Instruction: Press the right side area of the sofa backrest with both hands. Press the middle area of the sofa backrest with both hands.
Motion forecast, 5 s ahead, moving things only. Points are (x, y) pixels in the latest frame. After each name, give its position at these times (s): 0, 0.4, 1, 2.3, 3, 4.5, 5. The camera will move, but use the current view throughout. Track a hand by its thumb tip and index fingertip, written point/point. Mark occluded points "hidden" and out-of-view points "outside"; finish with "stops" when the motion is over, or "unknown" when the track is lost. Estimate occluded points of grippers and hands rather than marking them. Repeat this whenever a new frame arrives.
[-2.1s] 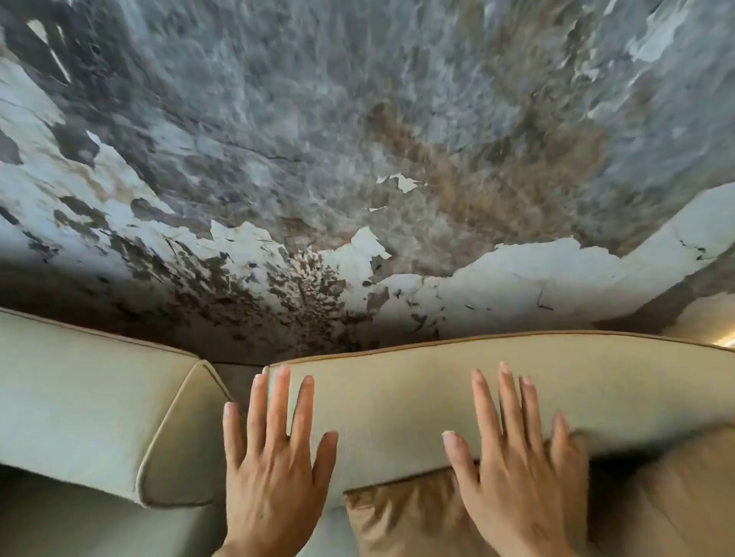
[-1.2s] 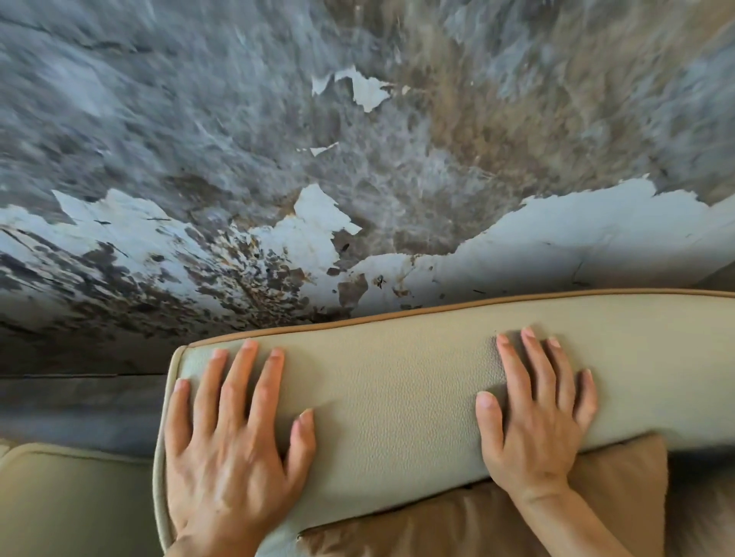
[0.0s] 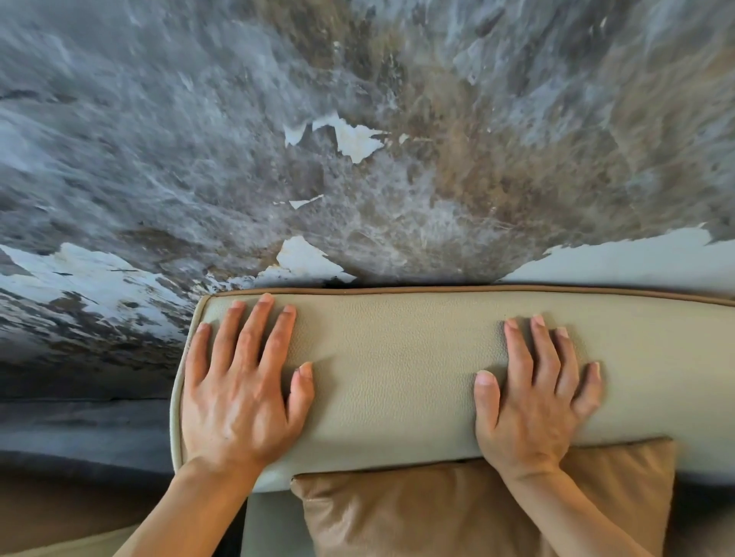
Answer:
cream sofa section with rounded chaise seat: (448, 408) (451, 410) (373, 494) stops
cream sofa section with curved armrest: (80, 548) (80, 548) (80, 548) (80, 548) (80, 548) (80, 548) outside
left hand: (300, 354)/(275, 308) (307, 358)/(284, 306) outside/(99, 457) unknown
right hand: (491, 360)/(522, 322) (485, 371)/(516, 323) outside unknown

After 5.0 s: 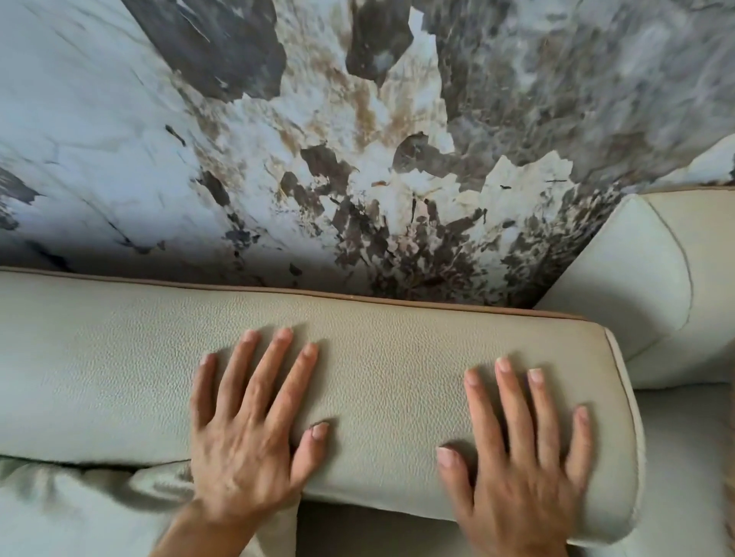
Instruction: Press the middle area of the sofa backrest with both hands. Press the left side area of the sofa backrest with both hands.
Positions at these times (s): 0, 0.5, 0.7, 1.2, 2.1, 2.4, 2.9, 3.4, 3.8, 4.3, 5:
cream sofa section with curved armrest: (333, 442) (358, 383) (360, 367) (360, 341) (364, 372) (196, 516) stops
left hand: (320, 407)/(304, 339) (332, 336)/(313, 279) (333, 314)/(313, 262) (336, 274)/(316, 228) (340, 262)/(315, 223) (327, 280)/(295, 220) unknown
right hand: (448, 430)/(479, 363) (446, 346)/(466, 288) (442, 319)/(463, 265) (436, 269)/(451, 224) (432, 259)/(448, 215) (451, 265)/(476, 199) unknown

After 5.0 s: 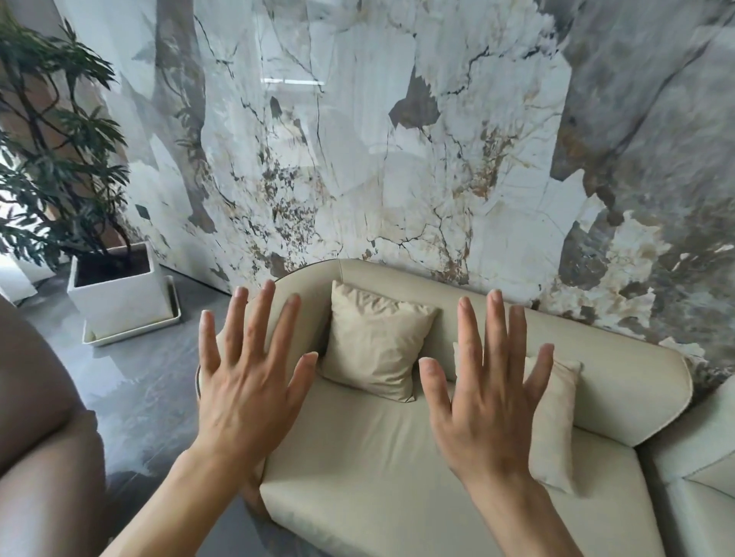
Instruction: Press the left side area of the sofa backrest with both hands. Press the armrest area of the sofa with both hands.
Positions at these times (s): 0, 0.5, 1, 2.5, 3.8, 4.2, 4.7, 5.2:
cream sofa section with curved armrest: (408, 448) (408, 448) (408, 448) (365, 281) (401, 275) (442, 488) stops
left hand: (306, 350)/(284, 297) (312, 269)/(302, 226) (288, 231)/(284, 204) (347, 283)/(346, 272) (351, 271)/(351, 261) (335, 254)/(335, 241) (286, 202)/(289, 188) (267, 186)/(273, 166)
right hand: (431, 349)/(469, 297) (399, 261)/(428, 229) (345, 230)/(372, 212) (365, 291)/(379, 280) (369, 278)/(382, 271) (364, 263)/(378, 257) (313, 201)/(334, 194) (280, 181)/(305, 169)

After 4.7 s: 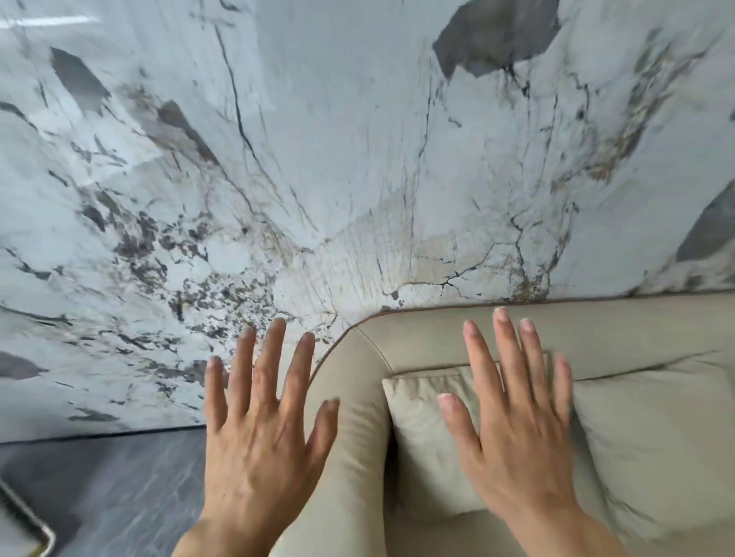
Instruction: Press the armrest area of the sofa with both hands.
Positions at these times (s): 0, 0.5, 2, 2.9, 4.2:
cream sofa section with curved armrest: (580, 494) (580, 494) (580, 494) (580, 494) (463, 507)
left hand: (329, 395)/(301, 336) (350, 492)/(314, 374) (157, 406)/(208, 321) (295, 453)/(331, 431) (385, 458)/(408, 453)
right hand: (453, 383)/(475, 323) outside/(650, 430) outside outside outside

